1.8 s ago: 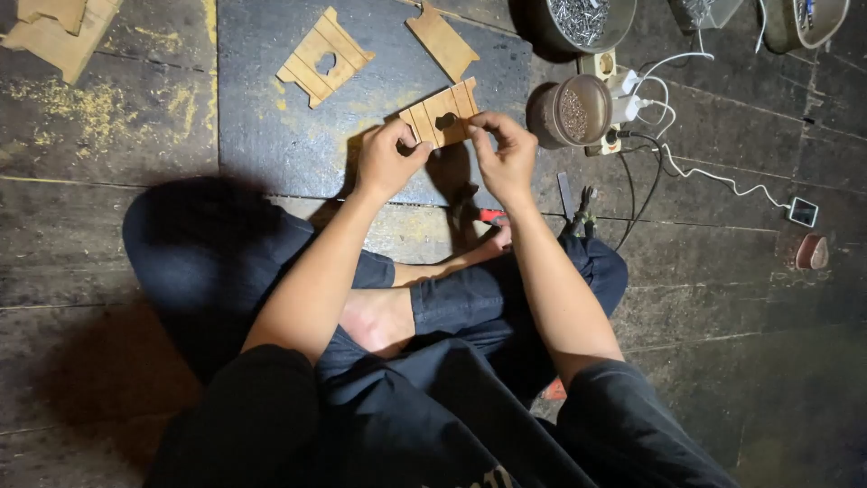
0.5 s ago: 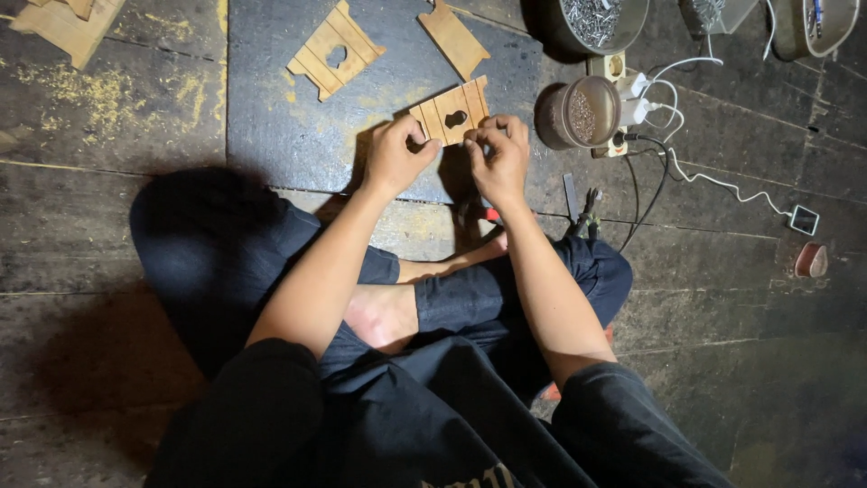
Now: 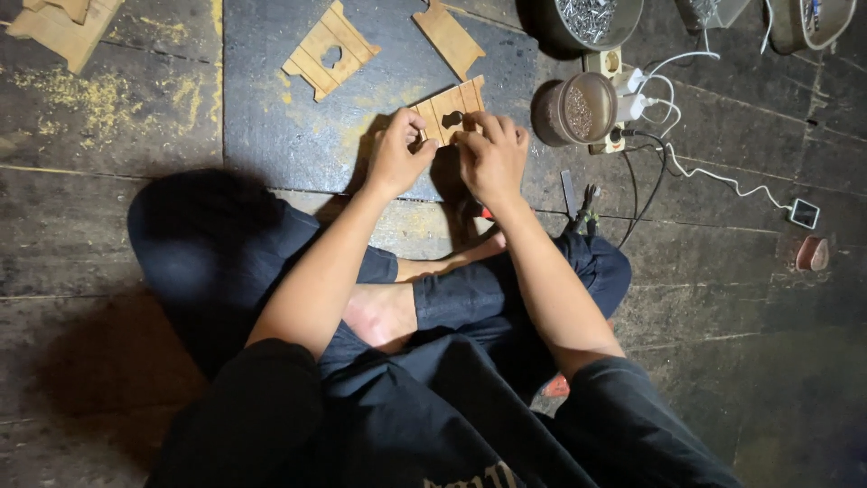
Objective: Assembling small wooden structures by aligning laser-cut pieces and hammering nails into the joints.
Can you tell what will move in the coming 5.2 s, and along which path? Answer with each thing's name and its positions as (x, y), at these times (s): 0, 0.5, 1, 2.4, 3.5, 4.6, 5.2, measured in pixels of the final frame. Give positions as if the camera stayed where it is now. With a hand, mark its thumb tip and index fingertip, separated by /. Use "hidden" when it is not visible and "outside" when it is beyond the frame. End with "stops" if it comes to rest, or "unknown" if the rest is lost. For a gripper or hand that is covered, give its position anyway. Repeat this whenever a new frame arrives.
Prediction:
wooden assembly with keyhole panel: (448, 111) (451, 112) (450, 113) (449, 102) (447, 105) (450, 102) (452, 93)
claw hammer with red and black handle: (484, 213) (478, 214) (477, 216) (487, 152) (502, 149) (494, 160) (518, 167)
left hand: (435, 143)/(420, 124) (432, 140)/(421, 122) (431, 142)/(440, 125) (430, 135)/(427, 103) (431, 133)/(434, 110) (428, 134)/(423, 104) (430, 125)/(424, 97)
right hand: (456, 141)/(455, 140) (480, 220)/(487, 197) (494, 233)/(489, 200) (485, 178)/(485, 153) (493, 167)/(490, 159) (484, 174)/(482, 169) (507, 174)/(514, 162)

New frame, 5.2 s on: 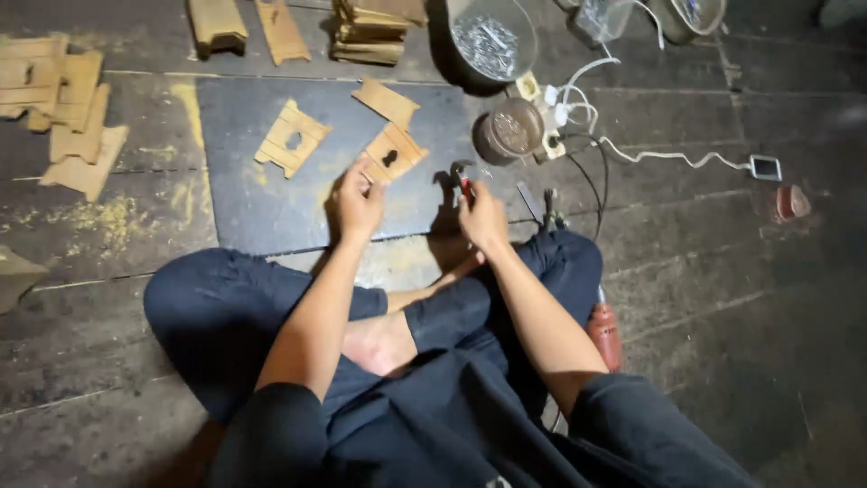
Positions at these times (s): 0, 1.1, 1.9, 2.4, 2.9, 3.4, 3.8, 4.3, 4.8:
wooden assembly with keyhole panel: (392, 153) (370, 140) (387, 167) (317, 159) (304, 141) (293, 142) (294, 143) (333, 127) (399, 175)
claw hammer with red and black handle: (466, 188) (468, 205) (468, 205) (474, 206) (483, 217) stops
plain notched wooden panel: (386, 102) (386, 102) (386, 102) (386, 102) (369, 101) (376, 140) (387, 121) (392, 176) (420, 180)
left hand: (384, 184)/(370, 164) (366, 172)/(352, 153) (425, 168)/(372, 159) (308, 141)/(309, 145) (327, 142)/(274, 145) (326, 149)/(281, 136) (335, 157)/(286, 136) (361, 158)/(327, 101) (391, 198)/(418, 155)
right hand: (462, 198)/(466, 187) (480, 440)/(474, 414) (400, 199)/(407, 165) (461, 228)/(461, 212) (379, 128)/(393, 101) (380, 168)/(375, 121) (394, 132)/(385, 111) (407, 196)/(413, 182) (403, 205)/(413, 188)

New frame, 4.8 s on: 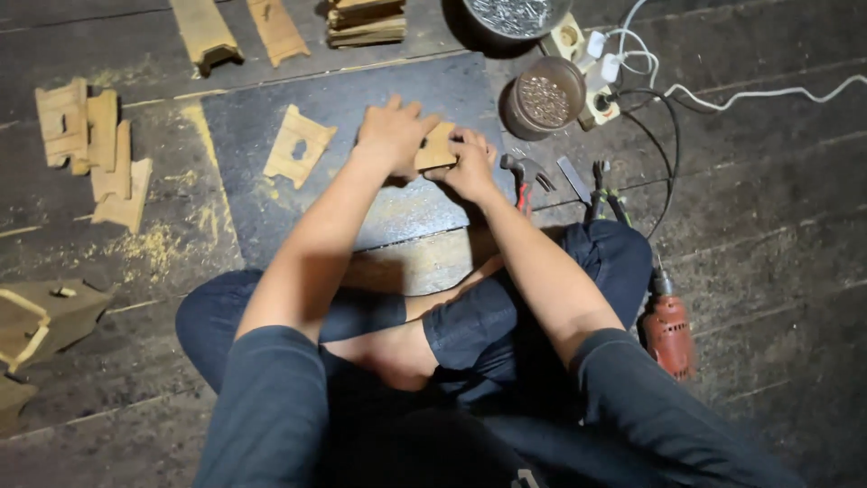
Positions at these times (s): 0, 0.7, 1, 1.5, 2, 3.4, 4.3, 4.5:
wooden assembly with keyhole panel: (413, 146) (412, 144) (406, 147) (401, 150) stops
plain notched wooden panel: (436, 149) (414, 170) (406, 174) (403, 177) (403, 174) hidden hidden hidden
left hand: (407, 174)/(433, 121) (398, 179)/(370, 125) (399, 187)/(367, 149) (381, 177)/(366, 160) (380, 181)/(364, 167) (403, 177)/(396, 146) (407, 172)/(403, 168) (412, 169)/(403, 165)
right hand: (427, 176)/(437, 156) (430, 175)/(448, 158) (428, 177)/(444, 159) (433, 175)/(431, 153) (433, 169)/(434, 161) (436, 173)/(438, 170) (534, 67)/(529, 52) (534, 103)/(545, 91)

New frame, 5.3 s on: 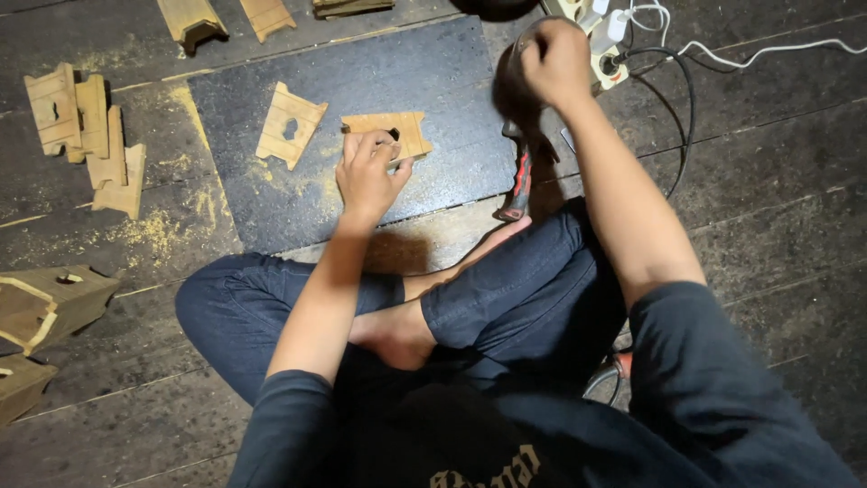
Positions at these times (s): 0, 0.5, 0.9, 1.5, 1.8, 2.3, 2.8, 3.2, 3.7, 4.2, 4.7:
claw hammer with red and black handle: (522, 169) (522, 169) (522, 169) (522, 169) (522, 169) (522, 169) (522, 169) (522, 169) (518, 153) (490, 148) (450, 144)
right hand: (535, 48)/(538, 46) (415, 153)/(419, 152) (423, 156)/(428, 151) (420, 156)/(427, 153) (418, 157)/(423, 154) (439, 153)/(433, 145) (436, 154)/(436, 149) (437, 152)/(435, 149) (511, 179)/(534, 151) (488, 151)/(492, 133) (460, 157)/(451, 137)

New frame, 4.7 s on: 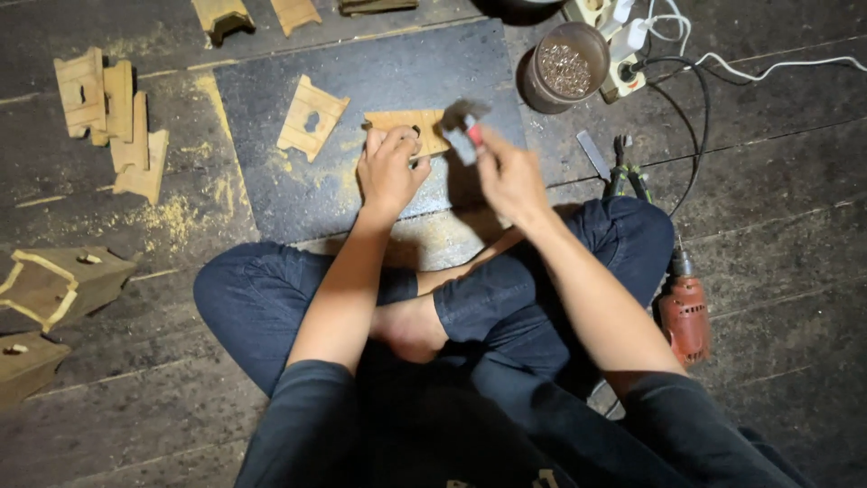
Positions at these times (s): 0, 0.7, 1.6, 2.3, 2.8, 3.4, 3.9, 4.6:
claw hammer with red and black handle: (475, 138) (455, 154) (481, 131) (479, 128) (458, 154) (465, 154) (513, 157) (505, 172)
left hand: (427, 159)/(414, 155) (424, 158)/(413, 153) (426, 157)/(416, 149) (428, 154)/(416, 150) (430, 150)/(418, 149) (428, 148)/(418, 119) (410, 177)/(390, 151) (399, 168)/(387, 169)
right hand: (480, 153)/(471, 133) (464, 170)/(455, 145) (489, 147)/(483, 129) (490, 144)/(485, 127) (473, 166)/(468, 152) (476, 164)/(476, 152) (531, 171)/(545, 148) (595, 66)/(593, 59)

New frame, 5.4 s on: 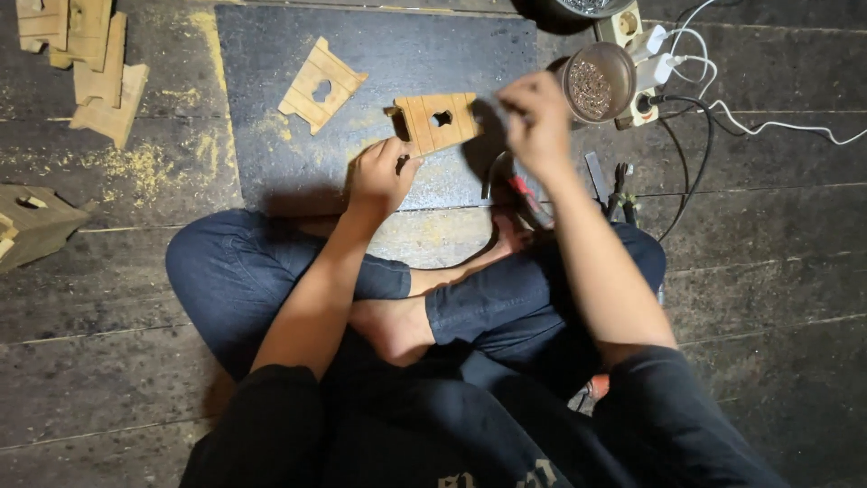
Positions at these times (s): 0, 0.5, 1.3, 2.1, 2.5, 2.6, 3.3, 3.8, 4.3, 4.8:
claw hammer with red and black handle: (519, 186) (519, 186) (519, 186) (519, 186) (519, 186) (519, 186) (517, 165) (479, 155) (464, 149) (483, 139)
right hand: (514, 110)/(498, 101) (437, 146)/(427, 121) (437, 152)/(438, 138) (431, 147)/(434, 153) (432, 160)/(436, 163) (449, 164)/(452, 155) (514, 174)/(512, 147) (479, 170)/(475, 160) (469, 165)/(462, 151) (487, 154)/(474, 158)

